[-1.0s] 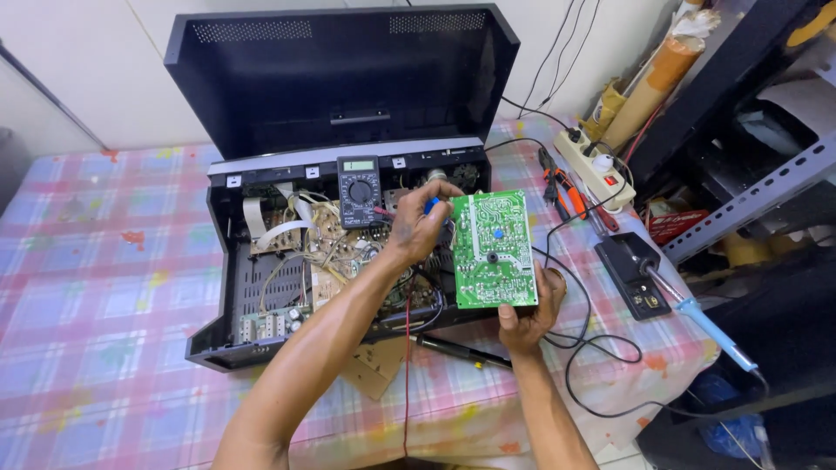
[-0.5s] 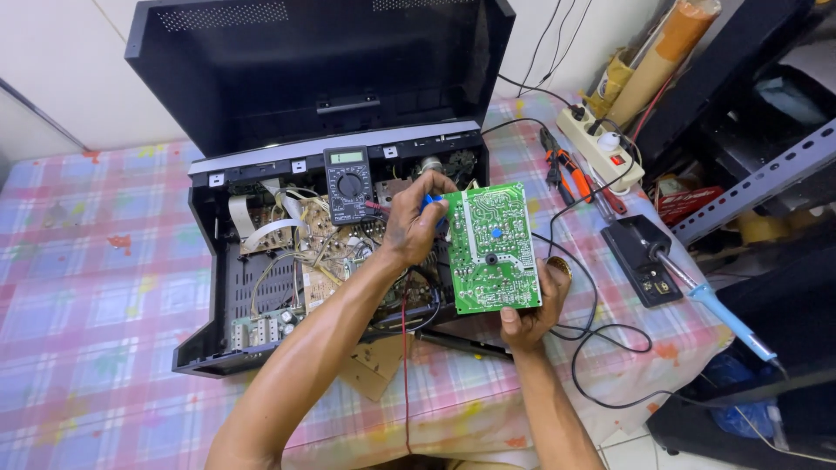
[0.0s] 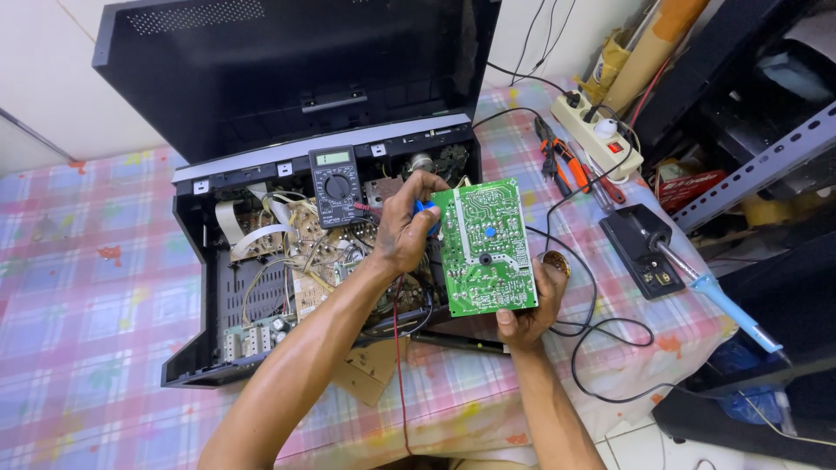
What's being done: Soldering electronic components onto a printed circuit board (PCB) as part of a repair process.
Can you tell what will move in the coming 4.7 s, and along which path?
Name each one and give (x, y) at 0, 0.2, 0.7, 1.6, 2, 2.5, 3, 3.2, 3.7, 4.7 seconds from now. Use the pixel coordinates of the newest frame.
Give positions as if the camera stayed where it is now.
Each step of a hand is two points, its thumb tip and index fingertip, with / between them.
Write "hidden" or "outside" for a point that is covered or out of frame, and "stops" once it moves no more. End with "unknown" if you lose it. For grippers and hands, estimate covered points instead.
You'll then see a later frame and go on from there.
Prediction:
green circuit board with heatsink: (485, 248) (484, 248) (484, 247) (524, 236) (553, 251) (460, 284) (475, 280) (542, 257) (577, 208) (562, 223)
small blue solder spool: (426, 213) (426, 214) (424, 213) (421, 219) (441, 225) (396, 257) (412, 265) (453, 237) (478, 226) (469, 236)
left hand: (435, 210)/(446, 194) (437, 213)/(448, 192) (436, 214)/(446, 192) (430, 205)/(461, 185) (454, 211)/(485, 198) (407, 243)/(431, 219) (425, 256)/(451, 221) (466, 220)/(490, 197) (496, 208)/(499, 214) (515, 243)/(482, 235)
right hand: (497, 314)/(535, 262) (496, 314)/(535, 262) (498, 313)/(535, 262) (568, 282)/(564, 253) (615, 283)/(591, 270) (475, 341)/(504, 300) (496, 337)/(513, 301) (605, 286)/(585, 280) (663, 208)/(619, 227) (633, 225)/(600, 238)

